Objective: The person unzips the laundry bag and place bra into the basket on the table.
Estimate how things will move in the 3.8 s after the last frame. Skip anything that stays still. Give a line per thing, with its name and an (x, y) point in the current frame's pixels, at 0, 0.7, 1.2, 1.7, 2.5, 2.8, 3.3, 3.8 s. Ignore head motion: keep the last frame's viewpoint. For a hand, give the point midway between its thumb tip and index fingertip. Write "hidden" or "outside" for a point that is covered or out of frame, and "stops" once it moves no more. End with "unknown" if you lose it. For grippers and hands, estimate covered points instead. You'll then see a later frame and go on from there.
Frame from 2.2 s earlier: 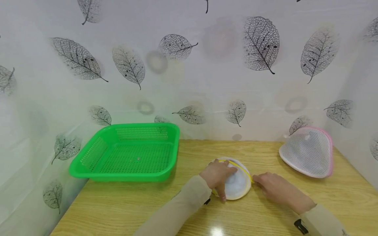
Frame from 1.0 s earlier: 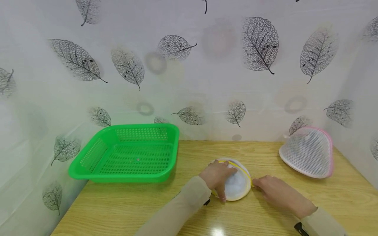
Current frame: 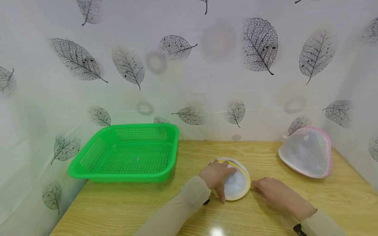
right hand: (257, 193) (256, 196) (256, 196) (257, 197) (256, 180) (256, 180) (258, 183) (258, 186)

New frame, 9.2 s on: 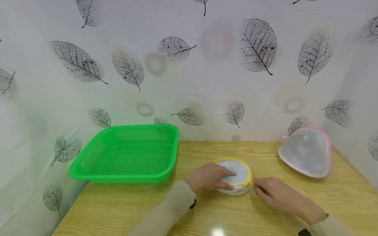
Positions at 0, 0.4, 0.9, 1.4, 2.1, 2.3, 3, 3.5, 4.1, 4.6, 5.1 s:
right hand: (257, 192) (256, 193) (255, 194) (255, 194) (255, 197) (255, 197) (251, 199) (249, 201) (258, 195) (254, 180) (254, 174)

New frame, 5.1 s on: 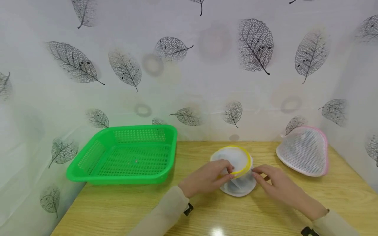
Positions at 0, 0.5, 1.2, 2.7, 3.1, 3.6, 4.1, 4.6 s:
white mesh laundry bag with yellow zipper: (235, 170) (240, 173) (243, 174) (243, 183) (243, 183) (242, 182) (239, 176) (239, 179)
left hand: (233, 177) (237, 178) (219, 159) (227, 187) (226, 189) (222, 186) (218, 182) (217, 175)
right hand: (252, 174) (257, 176) (261, 171) (244, 169) (239, 163) (240, 166) (245, 155) (241, 165)

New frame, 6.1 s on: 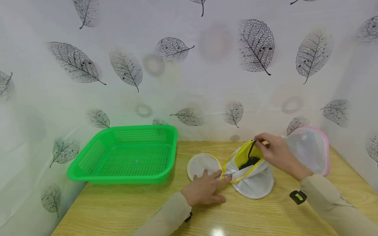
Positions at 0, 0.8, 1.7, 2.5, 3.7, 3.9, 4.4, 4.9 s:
white mesh laundry bag with yellow zipper: hidden hidden (244, 175) (244, 176) (238, 175) (237, 176) (231, 171) (234, 168)
yellow bra with black straps: (249, 156) (251, 152) (253, 150) (253, 148) (250, 137) (251, 140) (262, 156) (264, 152)
right hand: (255, 142) (260, 137) (266, 134) (265, 130) (273, 120) (274, 122) (275, 136) (281, 134)

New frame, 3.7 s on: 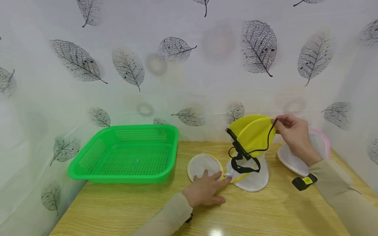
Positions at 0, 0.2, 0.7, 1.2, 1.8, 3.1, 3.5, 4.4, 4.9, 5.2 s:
white mesh laundry bag with yellow zipper: (240, 176) (239, 177) (233, 172) (235, 169) (243, 164) stops
yellow bra with black straps: (251, 138) (252, 141) (262, 157) (264, 153) (266, 142) (245, 127) (230, 129) (191, 121) (174, 126) (164, 131)
left hand: (229, 190) (229, 189) (211, 189) (217, 187) (207, 182) (133, 178) stops
right hand: (274, 121) (275, 123) (276, 138) (282, 135) (290, 126) (273, 120) (255, 119) (216, 111) (197, 117) (186, 123)

